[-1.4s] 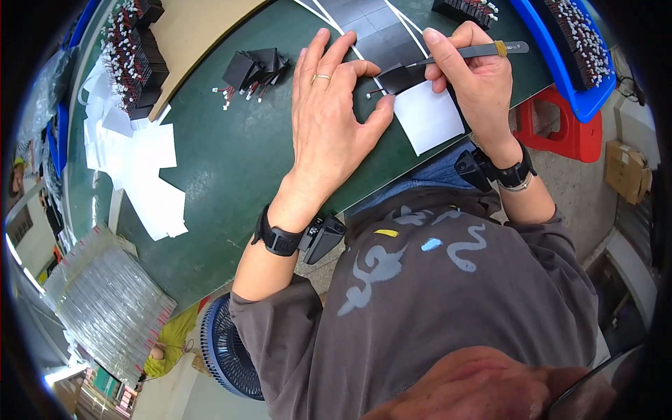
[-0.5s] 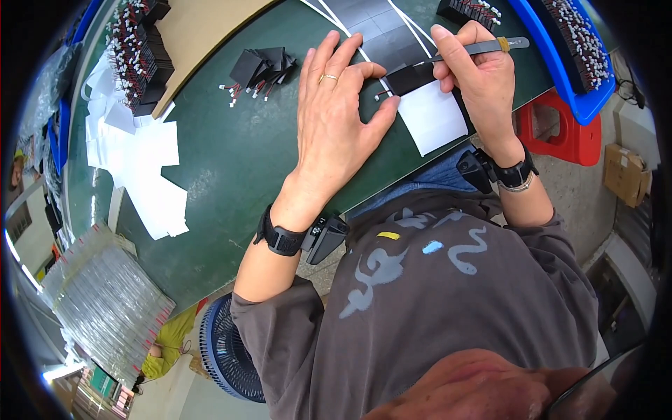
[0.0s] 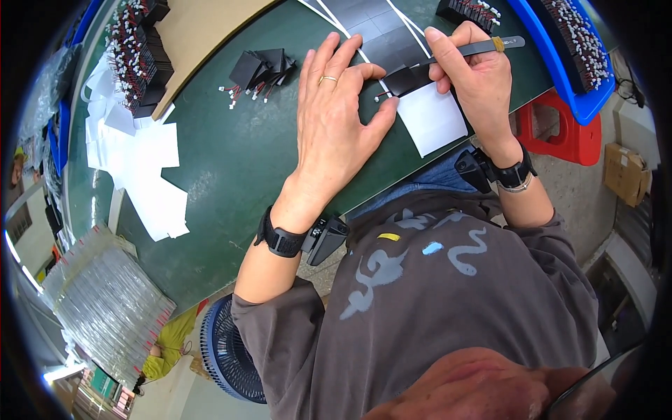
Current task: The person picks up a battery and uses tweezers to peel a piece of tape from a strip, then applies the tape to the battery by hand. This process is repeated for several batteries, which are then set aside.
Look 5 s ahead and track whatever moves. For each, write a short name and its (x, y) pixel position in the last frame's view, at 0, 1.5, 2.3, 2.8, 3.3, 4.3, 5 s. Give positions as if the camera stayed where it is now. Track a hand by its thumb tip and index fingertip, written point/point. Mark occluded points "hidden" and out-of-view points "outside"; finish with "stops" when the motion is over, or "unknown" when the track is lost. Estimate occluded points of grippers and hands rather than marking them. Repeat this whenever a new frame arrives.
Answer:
black tweezers with yellow band: (469, 49) (468, 50) (473, 54) (462, 64) (465, 53) (476, 48) (470, 47)
black battery with wire lead: (400, 83) (399, 84) (399, 84) (393, 67) (390, 68) (393, 74) (390, 74)
black tape piece: (402, 81) (401, 83) (401, 83) (418, 94) (394, 84) (400, 72) (395, 74)
left hand: (385, 101)/(376, 77) (386, 100)/(374, 74) (381, 101)/(375, 75) (377, 95)/(372, 63) (376, 65)/(368, 42) (372, 74)/(383, 56) (376, 73)/(384, 55)
right hand: (431, 37)/(440, 59) (428, 41)/(439, 61) (438, 39)/(448, 62) (468, 35)/(472, 60) (436, 32)/(446, 62) (449, 31)/(451, 56) (434, 31)/(441, 54)

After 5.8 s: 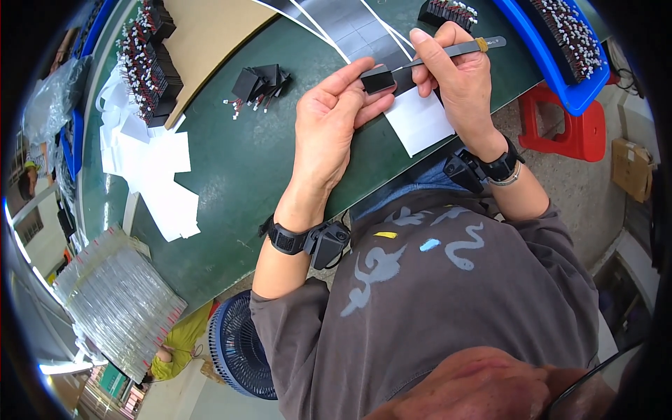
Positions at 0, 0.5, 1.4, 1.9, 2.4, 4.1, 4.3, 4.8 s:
black tweezers with yellow band: (452, 51) (451, 48) hidden hidden (447, 48) (447, 50) (450, 50) (472, 54)
black battery with wire lead: (377, 80) (378, 81) hidden hidden (376, 82) (377, 83) (379, 83) (376, 98)
black tape piece: (379, 81) (380, 81) hidden hidden (377, 82) (378, 83) (380, 83) (376, 98)

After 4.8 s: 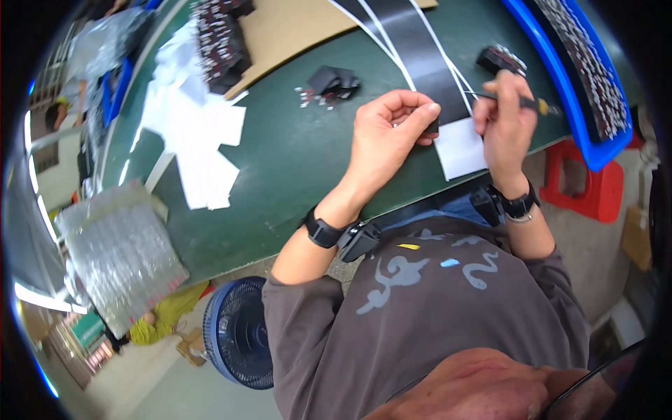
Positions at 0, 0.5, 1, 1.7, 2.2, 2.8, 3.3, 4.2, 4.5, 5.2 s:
black tweezers with yellow band: (514, 101) (568, 114) (416, 97) (377, 84) (433, 71) (485, 116) (482, 120) (486, 130) (541, 118) (529, 107)
bunch of taped black batteries: (333, 83) (333, 83) (333, 83) (357, 96) (364, 95) (382, 104) (368, 102) (245, 20) hidden hidden
stack of black wired batteries: (501, 62) (501, 62) (501, 62) (501, 62) (501, 62) (501, 62) (501, 62) (501, 62) (501, 62) (464, 86)
left hand: (428, 110)/(428, 104) (303, 71)/(308, 72) (325, 56)/(329, 58) (355, 103)/(321, 48) (353, 109)/(361, 53) (359, 113)/(383, 71) (356, 122)/(381, 81) (242, 33)/outside (459, 71)/(480, 38) (473, 81)/(463, 65)
right hand: (495, 81)/(486, 94) (562, 83)/(549, 67) (395, 101)/(379, 60) (369, 99)/(355, 74) (407, 82)/(395, 58) (459, 113)/(453, 102) (458, 118)/(453, 110) (465, 128)/(468, 118) (528, 100)/(540, 104) (491, 114)/(515, 105)

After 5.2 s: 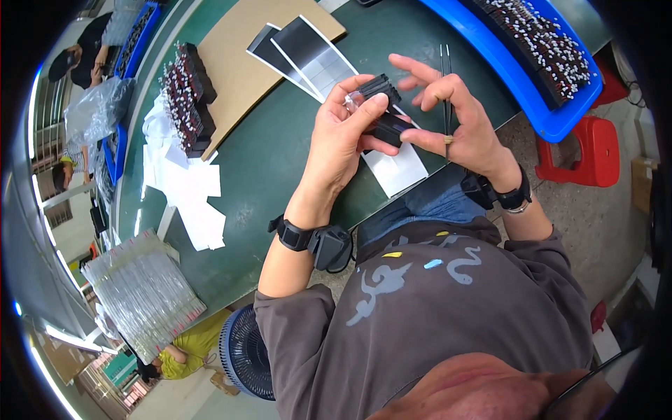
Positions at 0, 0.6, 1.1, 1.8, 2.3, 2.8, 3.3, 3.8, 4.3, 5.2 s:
black tweezers with yellow band: (446, 103) (429, 117) (425, 92) (440, 78) (424, 95) (412, 113) (430, 92) (418, 111) (413, 124) (460, 94)
stack of black wired batteries: (378, 105) (376, 113) (381, 106) (401, 86) (383, 104) (371, 121) (386, 93) (375, 120) (376, 128) (322, 121)
black battery with wire lead: (388, 133) (389, 158) (389, 158) (349, 147) (336, 132) (359, 165) (356, 161) (346, 138) hidden hidden
left hand: (382, 99)/(379, 82) (363, 108)/(370, 110) (356, 103)/(385, 106) (345, 157)/(342, 136) (338, 142)/(330, 131) (345, 115)/(349, 122) (355, 172)/(345, 155) (349, 152)/(346, 131) (369, 140)/(367, 113) (327, 121)/(325, 85)
right hand: (408, 124)/(429, 107) (399, 134)/(406, 115) (393, 108)/(400, 95) (415, 81)/(412, 73) (392, 105)/(394, 89) (380, 122)/(383, 108) (405, 94)/(406, 84) (384, 124)/(392, 105) (380, 133)/(385, 117) (448, 77)/(424, 83)

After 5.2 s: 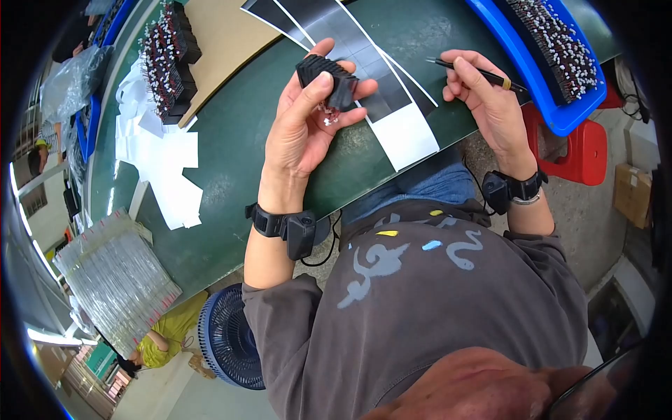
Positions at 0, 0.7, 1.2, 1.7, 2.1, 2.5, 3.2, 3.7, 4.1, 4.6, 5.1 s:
black tweezers with yellow band: (478, 73) (446, 71) (451, 71) (448, 72) (455, 112) (449, 43) (443, 38) (440, 36) (441, 34) (484, 59) (442, 65)
stack of black wired batteries: (327, 82) (378, 68) (374, 63) (374, 63) (375, 64) (385, 71) (386, 72) (385, 71) (385, 71) (382, 77) (378, 74)
black tape piece: hidden (399, 99) (399, 99) (399, 99) (395, 102) (389, 70) (387, 68) (387, 68) (385, 67) (385, 68) (390, 63)
left hand: (337, 81)/(331, 45) (393, 80)/(386, 52) (388, 76)/(378, 51) (390, 76)/(379, 54) (392, 76)/(380, 53) (399, 85)/(384, 56) (402, 86)/(388, 57) (400, 84)/(389, 55) (400, 86)/(387, 56) (383, 68)/(387, 54) (390, 87)/(385, 57)
right hand: (470, 55)/(440, 57) (406, 76)/(422, 81) (410, 79)/(423, 83) (409, 77)/(424, 81) (415, 102)/(430, 105) (428, 31)/(435, 53) (421, 27)/(428, 49) (418, 26)/(427, 47) (415, 26)/(425, 46) (442, 28)/(440, 28) (407, 76)/(403, 60)

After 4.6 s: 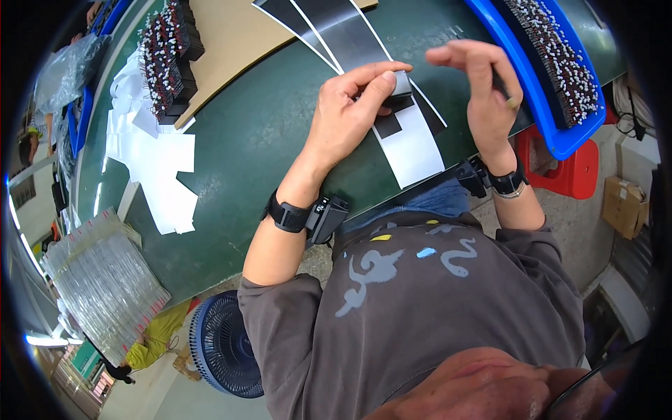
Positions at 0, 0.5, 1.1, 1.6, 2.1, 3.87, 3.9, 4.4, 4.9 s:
black tweezers with yellow band: (501, 86) (458, 87) (455, 104) (447, 105) (443, 106) (441, 41) (441, 41) (443, 41) (448, 42)
stack of black wired batteries: (395, 91) (390, 88) (381, 71) (385, 72) (385, 70) (386, 76) stops
black tape piece: (399, 83) (406, 79) (445, 66) (445, 66) (445, 66) hidden hidden hidden hidden
black battery with wire lead: (398, 83) (406, 79) (445, 66) (445, 66) (445, 66) hidden hidden hidden hidden
black tape piece: (387, 126) (387, 126) (387, 126) (387, 126) (387, 125) (386, 74) stops
left hand: (398, 83)/(401, 68) (403, 103)/(398, 71) (388, 91)/(379, 61) (388, 91)/(380, 61) (388, 89)/(379, 59) (390, 95)/(383, 63) stops
right hand: (464, 50)/(461, 50) (422, 94)/(420, 77) (417, 110)/(412, 105) (402, 105)/(418, 113) (400, 108)/(417, 111) (417, 31)/(430, 55) stops

